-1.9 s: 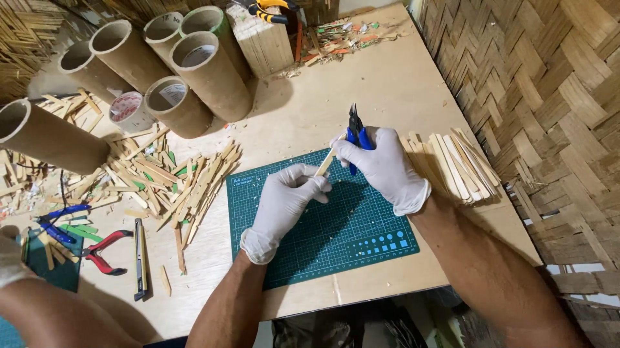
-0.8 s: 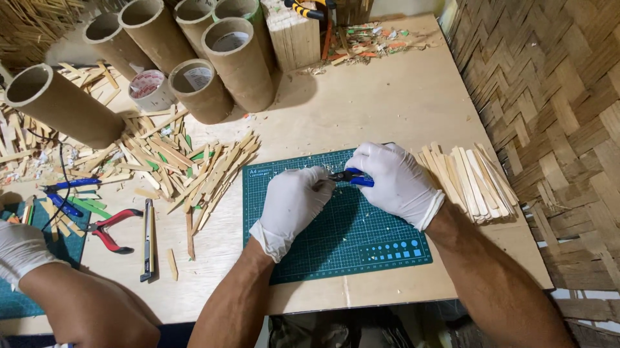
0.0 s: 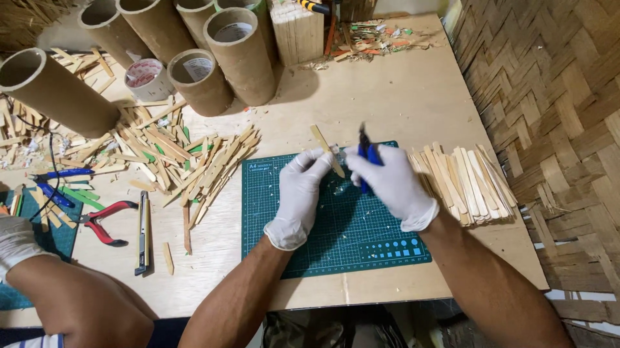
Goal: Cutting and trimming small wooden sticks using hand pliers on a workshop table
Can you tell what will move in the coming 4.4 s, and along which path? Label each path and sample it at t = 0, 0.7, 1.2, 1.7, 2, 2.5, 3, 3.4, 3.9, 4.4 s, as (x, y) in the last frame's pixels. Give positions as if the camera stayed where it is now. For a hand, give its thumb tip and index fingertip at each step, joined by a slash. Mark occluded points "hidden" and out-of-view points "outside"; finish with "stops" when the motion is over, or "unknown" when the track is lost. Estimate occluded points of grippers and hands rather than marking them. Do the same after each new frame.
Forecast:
blue-handled cutting pliers: (366, 152) (392, 137) (376, 151) (380, 149) (376, 141) (353, 143) (348, 169) (366, 162) (365, 162) (359, 163)
notched wooden craft stick: (326, 151) (332, 145) (347, 156) (353, 158) (324, 141) (320, 136) (319, 134) (320, 134) (325, 137) (326, 138)
left hand: (334, 153)/(332, 150) (329, 157)/(330, 165) (339, 167)/(342, 171) (345, 174)/(347, 173) (321, 154)/(321, 163) (314, 148)/(314, 157) (311, 147)/(313, 155) (310, 147)/(318, 159) (315, 148)/(320, 161) (322, 151)/(327, 161)
right hand: (342, 157)/(345, 158) (403, 112)/(363, 116) (355, 155)/(355, 132) (362, 155)/(361, 130) (356, 146)/(352, 127) (347, 146)/(344, 152) (339, 164)/(328, 175) (381, 125)/(344, 167) (367, 142)/(352, 162) (350, 158)/(352, 161)

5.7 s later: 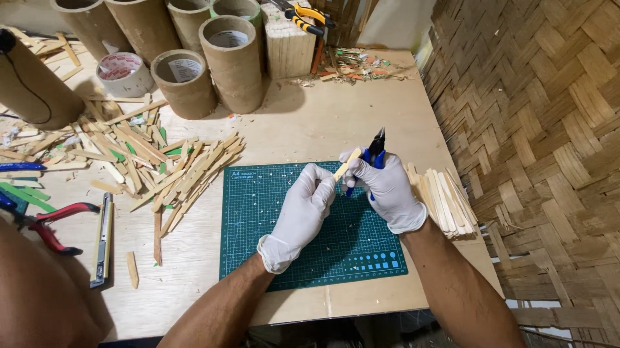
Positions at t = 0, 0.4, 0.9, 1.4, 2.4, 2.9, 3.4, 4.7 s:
blue-handled cutting pliers: (373, 157) (342, 181) (338, 183) (336, 185) (329, 185) (327, 183) (345, 179) (339, 186)
notched wooden craft stick: (344, 168) (319, 151) (323, 155) (322, 157) (318, 158) (316, 157) (318, 155) (327, 173)
left hand: (332, 179)/(335, 187) (309, 164)/(315, 174) (312, 169)/(316, 178) (312, 169)/(314, 178) (308, 172)/(310, 180) (306, 171)/(307, 178) (310, 168)/(311, 175) (314, 182)/(313, 186)
right hand: (342, 158)/(342, 160) (335, 179)/(337, 170) (334, 183)/(336, 173) (332, 187)/(335, 177) (327, 185)/(330, 180) (327, 185)/(331, 179) (338, 179)/(339, 171) (336, 194)/(344, 183)

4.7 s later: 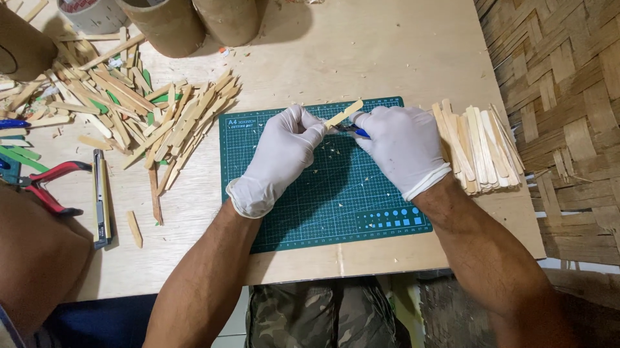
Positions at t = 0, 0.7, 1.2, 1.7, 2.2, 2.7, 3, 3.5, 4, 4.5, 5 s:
blue-handled cutting pliers: (356, 130) (355, 130) (356, 130) (391, 104) (392, 116) (404, 102) (434, 92) (426, 104) (415, 95) (380, 108) (376, 110)
notched wooden craft stick: (341, 116) (342, 118) (343, 119) (336, 102) (344, 120) (341, 104) (358, 83) (356, 91) (333, 87) (313, 99) (317, 104)
left hand: (325, 128)/(324, 132) (323, 127)/(323, 130) (323, 128)/(324, 132) (324, 117)/(326, 121) (328, 130)/(333, 133) (333, 124)/(326, 87) (317, 109)/(313, 81) (314, 103)/(318, 93) (329, 104)/(322, 80) (320, 91)/(316, 97) (308, 86)/(304, 84)
right hand: (353, 140)/(362, 127) (351, 135)/(367, 129) (353, 132)/(370, 131) (366, 100)/(374, 92) (351, 116)/(355, 104) (371, 98)/(376, 90) (398, 83)/(402, 77) (389, 93)/(393, 84) (364, 99)/(373, 89) (340, 122)/(340, 121) (341, 125)/(341, 121)

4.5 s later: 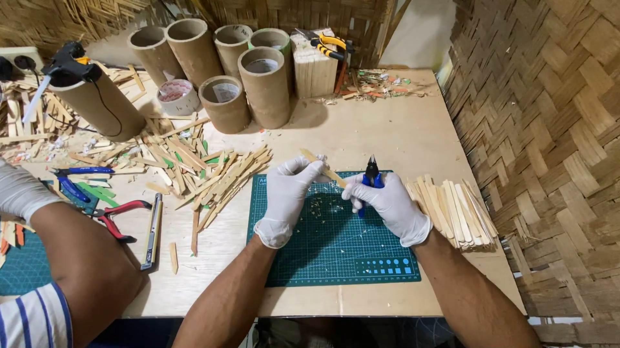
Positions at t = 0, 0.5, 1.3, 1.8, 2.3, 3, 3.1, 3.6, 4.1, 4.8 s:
blue-handled cutting pliers: (371, 178) (368, 179) (376, 174) (377, 175) (378, 174) (379, 174) (377, 174) (391, 173) (419, 172) (398, 185)
notched wooden craft stick: (323, 168) (325, 172) (320, 169) (319, 172) (300, 167) hidden hidden hidden hidden hidden
notched wooden craft stick: hidden hidden (338, 155) (344, 153) (345, 154) (348, 161) (341, 161) (319, 166) (326, 171) (333, 176)
left hand: (328, 163)/(325, 167) (320, 159)/(317, 158) (310, 159)/(312, 153) (312, 156)/(314, 153) (301, 155)/(301, 149) (272, 146)/(270, 134) (308, 161)/(312, 138) (328, 161)/(329, 172) (331, 170)/(336, 175) (335, 175)/(341, 175)
right hand: (342, 185)/(342, 185) (342, 188)/(342, 186) (352, 176)/(354, 175) (354, 175)/(355, 174) (353, 176)/(355, 174) (352, 176)/(358, 175) (350, 178)/(354, 177) (379, 177)/(380, 180) (419, 182)/(419, 186) (401, 191)/(400, 197)

